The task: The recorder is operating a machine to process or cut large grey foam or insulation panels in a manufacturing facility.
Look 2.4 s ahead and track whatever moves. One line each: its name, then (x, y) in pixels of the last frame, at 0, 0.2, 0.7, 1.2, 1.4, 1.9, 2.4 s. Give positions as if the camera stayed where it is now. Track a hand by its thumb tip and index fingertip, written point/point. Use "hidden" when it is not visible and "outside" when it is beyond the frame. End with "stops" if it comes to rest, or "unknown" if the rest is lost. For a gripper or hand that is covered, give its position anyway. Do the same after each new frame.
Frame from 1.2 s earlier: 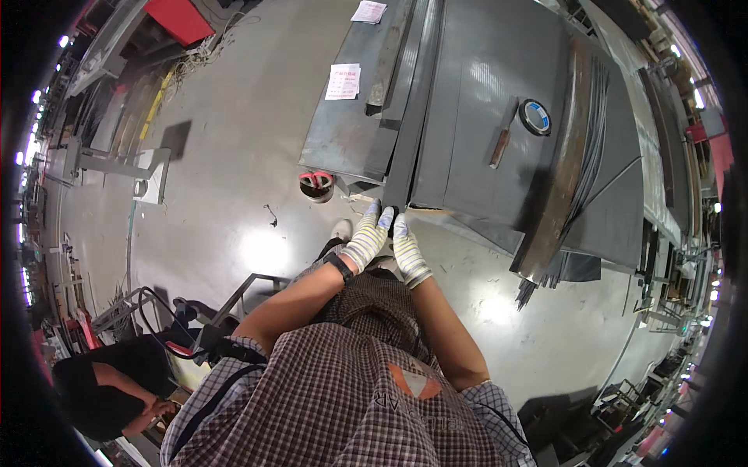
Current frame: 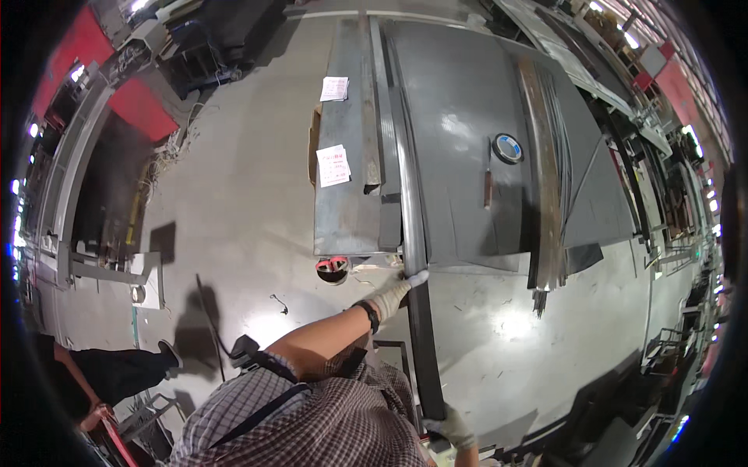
bundle of long dark grey strips: (414, 245) (418, 296) (455, 351) (541, 134) (535, 124) (522, 125) (522, 134)
left hand: (425, 273)/(423, 275) (431, 267)/(421, 269) (477, 371)/(466, 364) (502, 89)/(475, 78) (401, 102)/(375, 77) (380, 117)/(355, 93) (394, 119)/(369, 99)
right hand: (421, 423)/(426, 405) outside/(436, 451) outside (519, 301)/(525, 288) (530, 203)/(538, 197) (546, 210)/(568, 193) (510, 210)/(519, 187)

